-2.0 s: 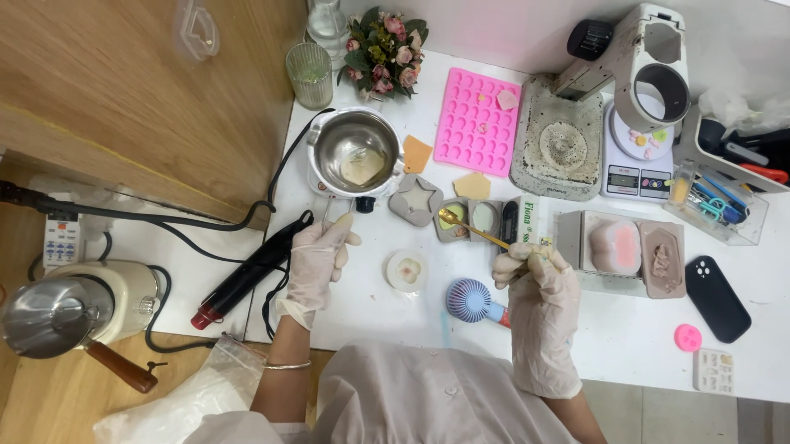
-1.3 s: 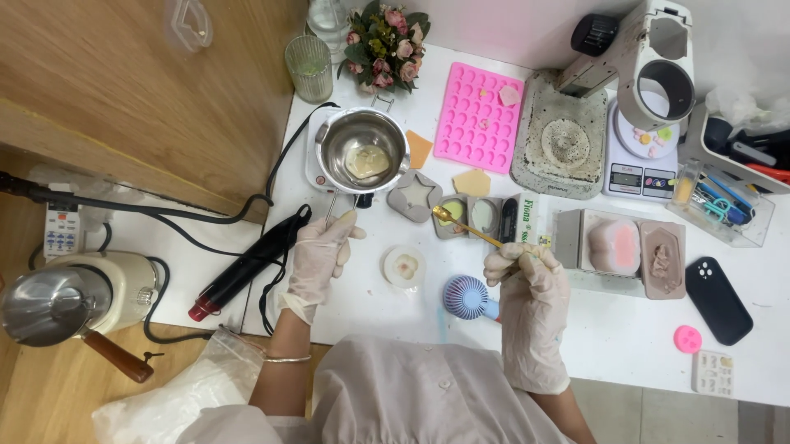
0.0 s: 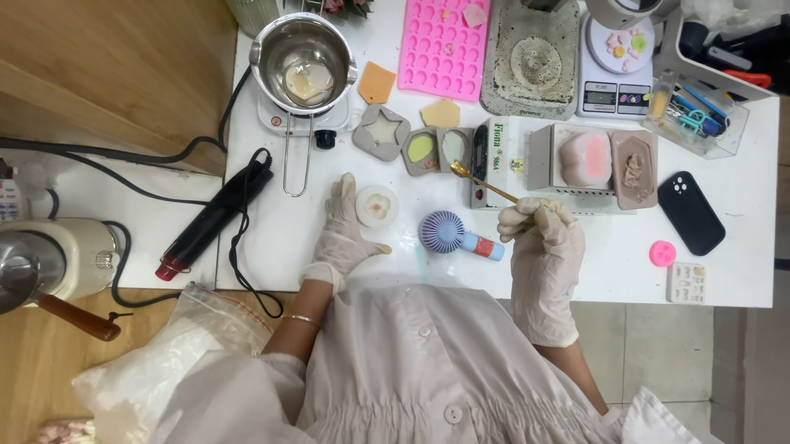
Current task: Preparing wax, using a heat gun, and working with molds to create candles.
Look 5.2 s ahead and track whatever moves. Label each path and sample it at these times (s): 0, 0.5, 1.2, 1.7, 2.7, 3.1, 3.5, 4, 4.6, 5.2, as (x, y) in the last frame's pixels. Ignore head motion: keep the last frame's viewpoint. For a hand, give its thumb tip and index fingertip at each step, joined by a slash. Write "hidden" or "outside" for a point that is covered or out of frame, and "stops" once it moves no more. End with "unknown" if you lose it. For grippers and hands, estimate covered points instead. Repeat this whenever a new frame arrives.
steel melting pot with wire handle: (302, 64) (302, 64) (302, 64) (302, 64) (302, 64) (302, 64) (302, 64) (302, 64) (280, 69) (286, 67)
long gold spoon: (486, 185) (495, 198) (500, 189) (468, 196) (451, 191) (470, 186) (467, 189) (458, 189) (456, 190) (448, 189)
round white silicone flower mold: (377, 206) (379, 205) (413, 168) (402, 166) (400, 166) (377, 183) (370, 202) (360, 202) stops
left hand: (390, 250)/(347, 177) (392, 229)/(367, 174) (446, 206)/(362, 100) (432, 192)/(363, 101) (415, 187)/(374, 120) (406, 209)/(357, 152) (378, 225)/(366, 174) (271, 210)/(294, 198) (288, 139)/(298, 153) (301, 149)/(303, 162)
right hand: (547, 212)/(525, 208) (554, 223)/(532, 221) (560, 224)/(540, 217) (567, 249)/(521, 235) (541, 225)/(503, 224) (556, 213)/(523, 214) (552, 208)/(521, 212) (539, 206)/(509, 207) (537, 210)/(507, 206) (532, 207)/(496, 203)

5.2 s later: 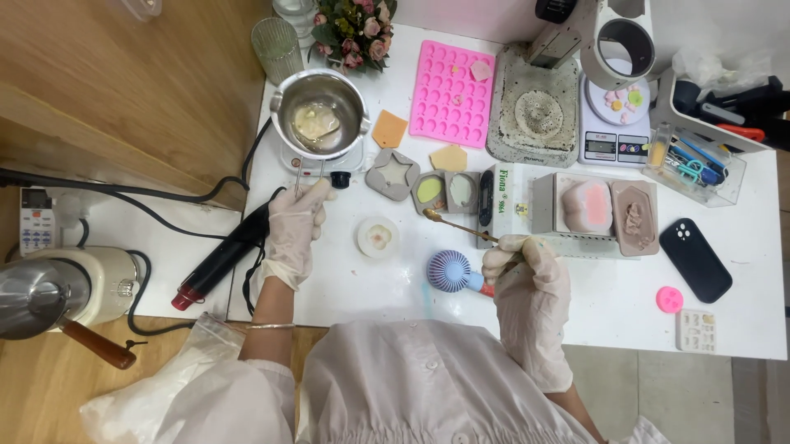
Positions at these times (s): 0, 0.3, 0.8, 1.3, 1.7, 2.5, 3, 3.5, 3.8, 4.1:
steel melting pot with wire handle: (320, 113) (321, 106) (337, 113) (333, 117) (338, 115) (318, 99) (345, 131) (333, 134) (322, 130) (321, 128)
long gold spoon: (463, 228) (466, 229) (467, 226) (464, 228) (466, 229) (465, 229) (453, 223) (361, 150) (354, 133) (342, 129)
left hand: (328, 185)/(329, 197) (328, 179)/(328, 191) (337, 182)/(341, 200) (343, 183)/(346, 201) (346, 181)/(350, 199) (320, 172)/(328, 191) (343, 197)/(350, 217) (339, 202)/(346, 220) stops
right hand: (543, 249)/(509, 243) (538, 248)/(512, 245) (539, 246)/(513, 243) (538, 247)/(509, 244) (538, 247)/(509, 245) (535, 246)/(506, 245) (523, 241)/(493, 238) (383, 166)/(374, 148) (375, 162)/(367, 139) (364, 154)/(352, 132)

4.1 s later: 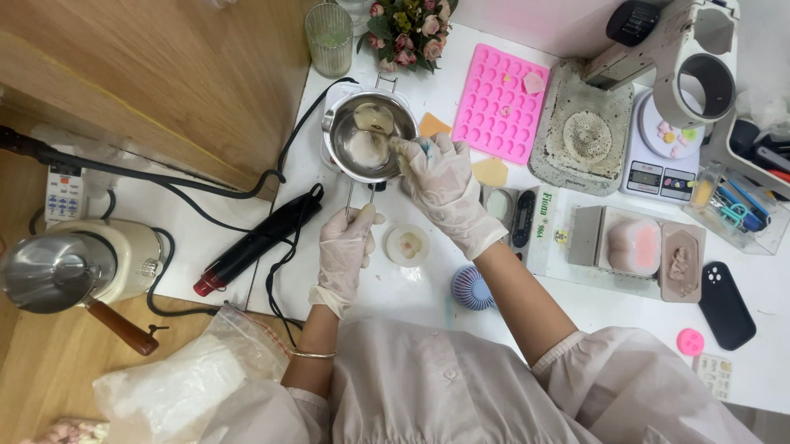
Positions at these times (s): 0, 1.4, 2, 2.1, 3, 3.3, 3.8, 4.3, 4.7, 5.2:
long gold spoon: (386, 136) (382, 143) (391, 151) (391, 152) (384, 165) stops
black heat gun with red nozzle: (258, 243) (258, 243) (258, 243) (258, 243) (246, 246) (271, 238) (174, 348) (252, 177) (290, 63) (295, 53)
left hand: (370, 208)/(378, 224) (371, 205)/(379, 219) (351, 214)/(361, 209) (337, 229)/(343, 219) (303, 223)/(273, 197) (296, 249)/(270, 218) (200, 337)/(170, 250) (268, 200)/(187, 77) (323, 61)/(250, 9) (334, 48)/outside
right hand: (404, 163)/(397, 140) (404, 169)/(389, 147) (409, 167)/(402, 153) (416, 168)/(409, 151) (461, 263)/(457, 241) (458, 294)/(453, 277) (447, 303)/(439, 288) (460, 301)/(452, 289) stops

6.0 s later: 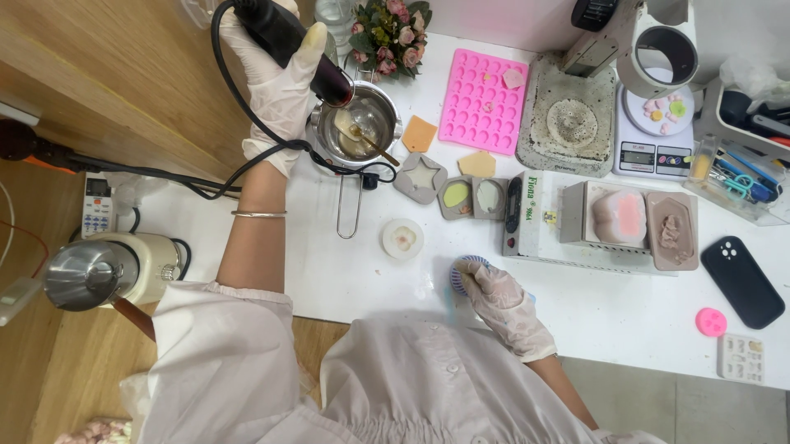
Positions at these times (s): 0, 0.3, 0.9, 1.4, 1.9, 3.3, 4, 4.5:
black heat gun with red nozzle: (296, 49) (299, 49) (311, 47) (315, 48) (316, 51) (348, 182) (453, 283) (454, 274)
orange power strip: (25, 150) (25, 150) (25, 150) (25, 150) (25, 150) (25, 150) (258, 199) (236, 186)
left hand: (324, 43)/(251, 4) (326, 42)/(263, 9) (339, 38)/(279, 9) (340, 37)/(282, 8) (338, 36)/outside (339, 165)/(352, 132) (277, 208)/(236, 193) (262, 182)/(234, 187)
right hand: (465, 278)/(462, 269) (465, 278)/(460, 269) (465, 279)/(459, 267) (465, 279)/(459, 267) (465, 279)/(460, 268) (335, 201)/(336, 154) (448, 310)/(449, 268) (445, 300)/(456, 253)

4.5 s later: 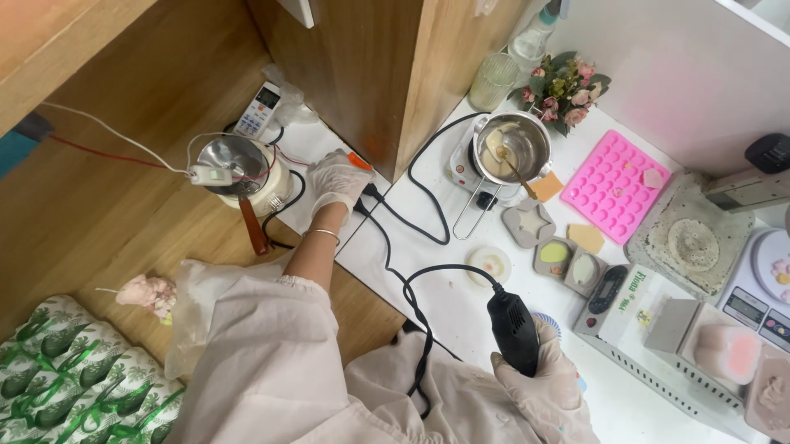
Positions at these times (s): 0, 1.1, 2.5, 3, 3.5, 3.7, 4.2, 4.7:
black heat gun with red nozzle: (515, 335) (492, 331) (604, 238) (589, 106) (588, 99) (583, 98) (578, 108) (591, 107)
orange power strip: (353, 163) (269, 14) (253, 9) (287, 33) (300, 61) (315, 67) stops
left hand: (375, 170)/(349, 162) (285, 16)/outside (299, 23)/outside (294, 43)/outside (281, 36)/(273, 44) (407, 193)/(411, 188) (504, 199)/(502, 167) (451, 209)/(450, 204)
right hand: (492, 354)/(520, 318) (474, 351)/(489, 310) (549, 246)/(579, 211) (554, 116)/(593, 73) (553, 108)/(595, 74) (559, 97)/(602, 76) (549, 108)/(592, 79) (557, 112)/(603, 81)

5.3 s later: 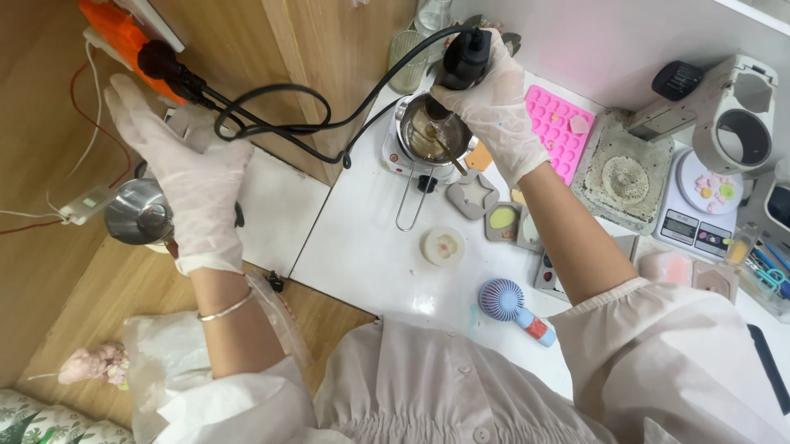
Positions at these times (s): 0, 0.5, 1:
left hand: (237, 149)/(112, 83) (220, 127)/(123, 40) (217, 124)/(118, 42)

